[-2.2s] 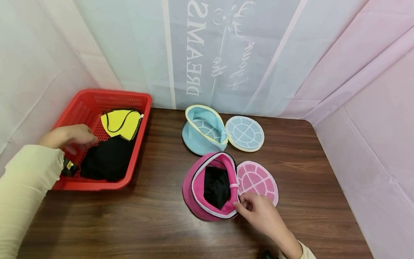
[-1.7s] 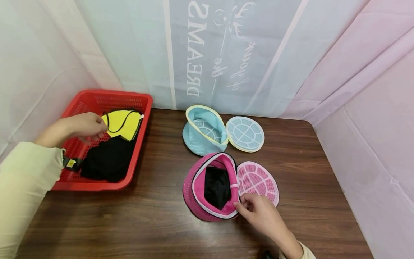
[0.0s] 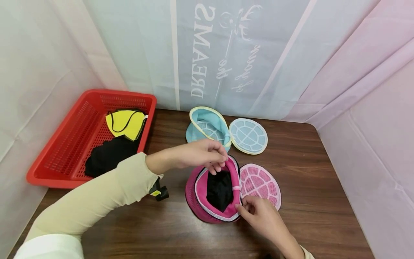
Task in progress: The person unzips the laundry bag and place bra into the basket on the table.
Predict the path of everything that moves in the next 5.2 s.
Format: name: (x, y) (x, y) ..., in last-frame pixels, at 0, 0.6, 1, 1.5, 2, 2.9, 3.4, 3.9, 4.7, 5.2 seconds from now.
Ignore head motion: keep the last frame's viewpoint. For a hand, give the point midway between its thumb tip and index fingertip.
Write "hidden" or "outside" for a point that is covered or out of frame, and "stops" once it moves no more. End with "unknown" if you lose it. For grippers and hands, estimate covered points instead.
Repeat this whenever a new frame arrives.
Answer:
black bra: (219, 190) (219, 190) (219, 190) (221, 191) (220, 191) (221, 190) (220, 189) (220, 184) (223, 180) (228, 176)
left hand: (229, 161) (238, 175) (230, 176) (228, 180) (226, 183) (223, 182) (221, 182) (220, 176) (227, 166) (229, 157)

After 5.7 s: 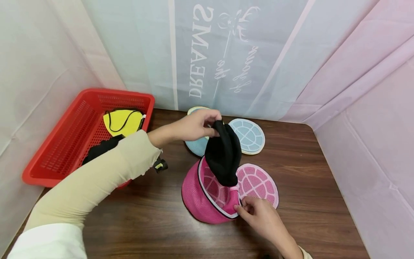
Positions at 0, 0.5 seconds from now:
black bra: (223, 153) (204, 134)
left hand: (221, 133) (207, 114)

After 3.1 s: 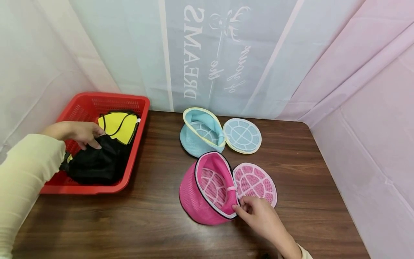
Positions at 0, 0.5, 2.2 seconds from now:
left hand: (100, 148) (101, 153) (109, 136)

